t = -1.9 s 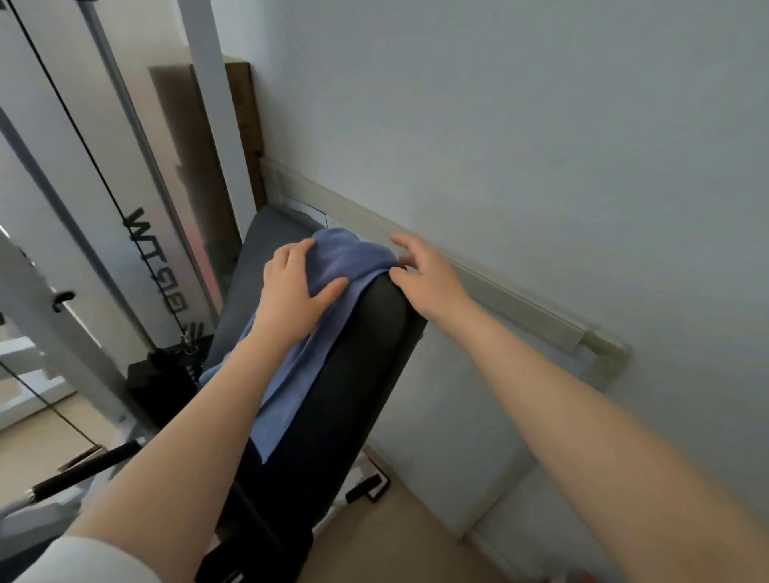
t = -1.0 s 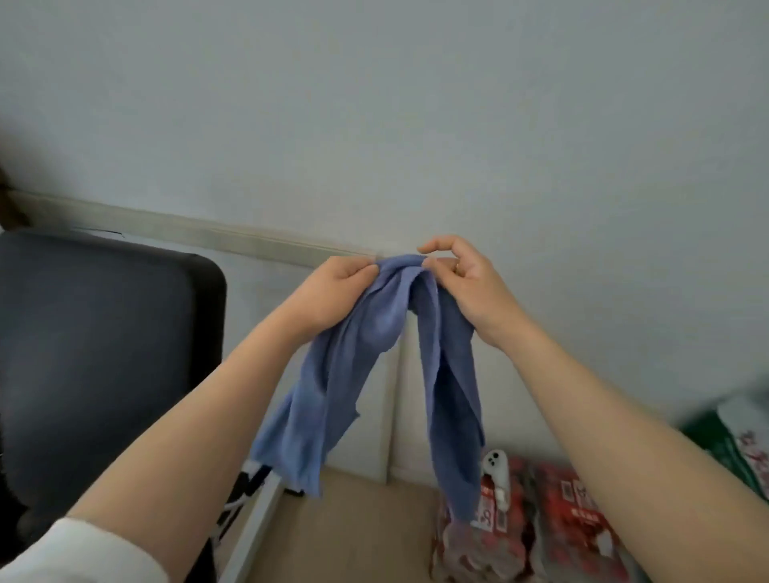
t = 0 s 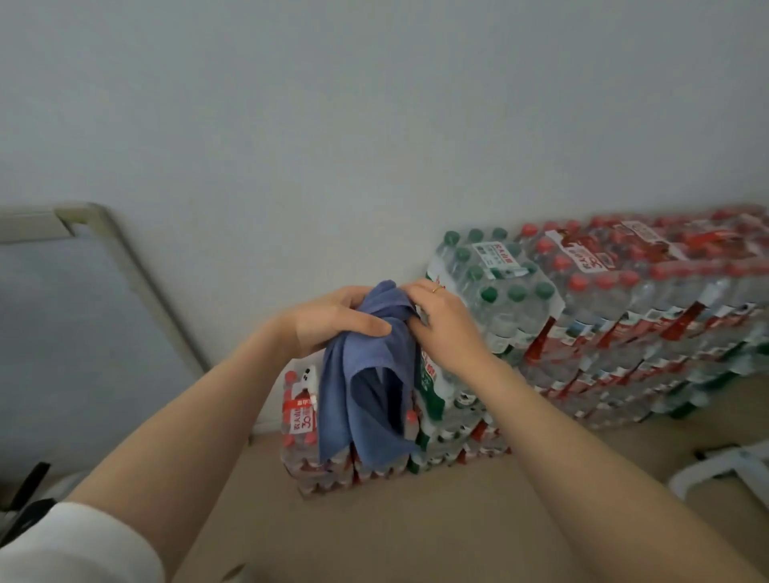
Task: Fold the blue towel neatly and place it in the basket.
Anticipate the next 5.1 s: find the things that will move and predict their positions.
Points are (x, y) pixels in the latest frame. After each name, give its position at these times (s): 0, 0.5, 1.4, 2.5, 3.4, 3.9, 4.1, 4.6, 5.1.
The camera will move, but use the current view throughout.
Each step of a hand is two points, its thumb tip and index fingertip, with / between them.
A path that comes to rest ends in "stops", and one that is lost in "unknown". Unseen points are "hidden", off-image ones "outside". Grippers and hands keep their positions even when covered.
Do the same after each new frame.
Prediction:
blue towel: (373, 367) (360, 396) (363, 389) (543, 341) (515, 342) (521, 342) (520, 336) (545, 357) (533, 334)
left hand: (391, 332)/(410, 323) (348, 334)/(357, 316) (325, 326)/(326, 331) (563, 296)/(565, 256) (511, 262)/(505, 248) (524, 237)/(526, 227) (532, 254)/(547, 258) (536, 266)/(545, 266) (539, 250)/(555, 262)
right hand: (406, 312)/(389, 297) (394, 308)/(381, 316) (446, 295)/(441, 284) (559, 262)/(553, 247) (555, 294)/(549, 268) (550, 273)/(548, 256) (538, 272)/(544, 271) (545, 260)/(549, 270) (546, 252)/(570, 279)

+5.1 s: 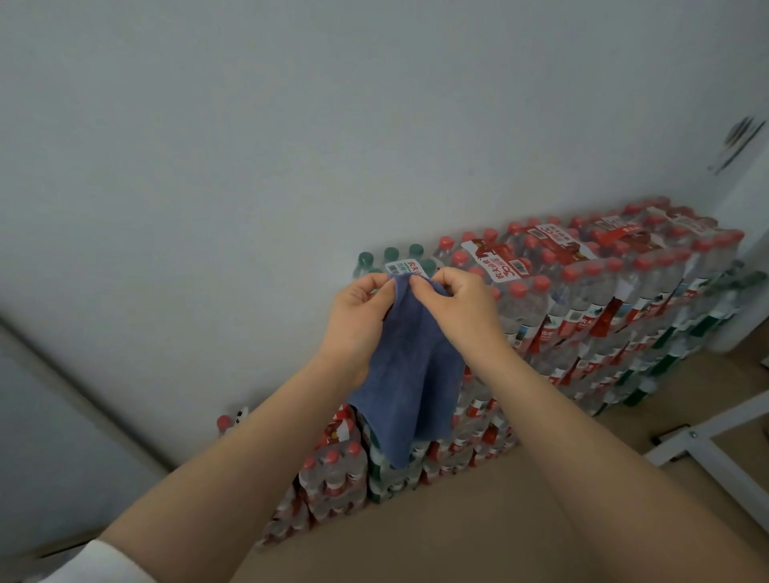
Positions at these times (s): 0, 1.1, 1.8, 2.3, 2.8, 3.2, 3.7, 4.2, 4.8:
blue towel: (408, 367) (367, 344) (393, 316) (409, 183) (439, 240) (448, 293) (438, 280) (427, 296) (433, 290)
left hand: (401, 276)/(413, 290) (302, 211)/(310, 217) (309, 184)/(314, 201) (309, 97)/(315, 100) (357, 215)/(361, 221) (373, 300)/(379, 307) (352, 248)/(361, 252) (352, 283)/(345, 279) (457, 263)/(452, 258)
right hand: (413, 276)/(436, 304) (438, 372)/(465, 374) (510, 235)/(514, 245) (509, 102)/(513, 100) (531, 214)/(527, 213) (549, 299)/(544, 303) (507, 241)/(508, 237) (472, 256)/(460, 247) (459, 253)/(459, 248)

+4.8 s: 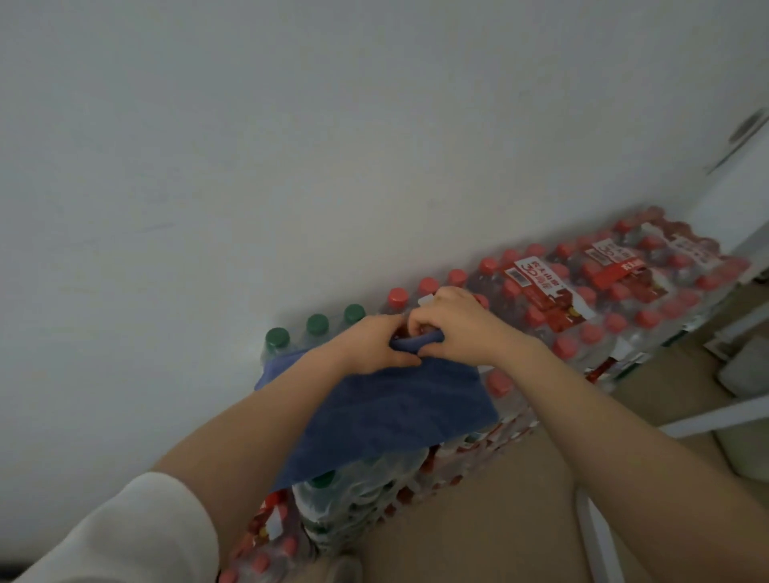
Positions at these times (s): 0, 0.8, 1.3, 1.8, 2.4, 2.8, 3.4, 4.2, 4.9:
blue towel: (379, 406) (377, 398) (382, 394) (375, 404) (447, 372) (446, 372) (379, 385) (366, 373) (391, 384)
left hand: (414, 358)/(406, 343) (416, 328)/(423, 317) (416, 321)/(410, 322) (436, 360)/(438, 327) (448, 423)/(414, 333) (449, 406)/(442, 336) (316, 293)/(348, 314) (344, 356)/(340, 333) (390, 372)/(334, 315)
right hand: (416, 346)/(416, 338) (445, 319)/(453, 310) (455, 307)/(457, 319) (448, 333)/(455, 347) (523, 327)/(532, 323) (496, 302)/(500, 309) (358, 330)/(347, 324) (385, 368)/(407, 324) (404, 398)/(423, 336)

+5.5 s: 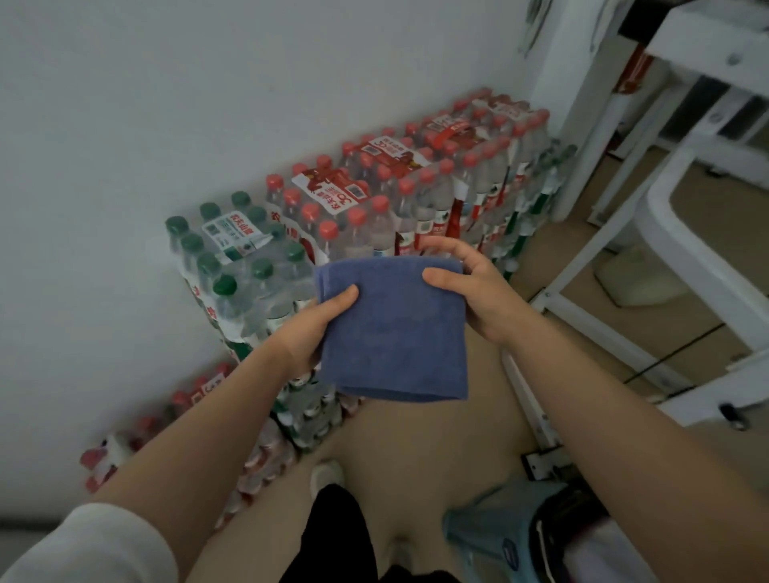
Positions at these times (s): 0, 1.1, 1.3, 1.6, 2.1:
blue towel: (393, 328) (629, 564) (638, 574) outside (629, 581)
left hand: (363, 287)/(375, 292) (617, 525)/(608, 503) (626, 531)/(621, 514) (616, 551)/(615, 516) outside/(608, 543)
right hand: (415, 273)/(418, 244) (676, 577)/(681, 575) outside outside outside/(649, 578)

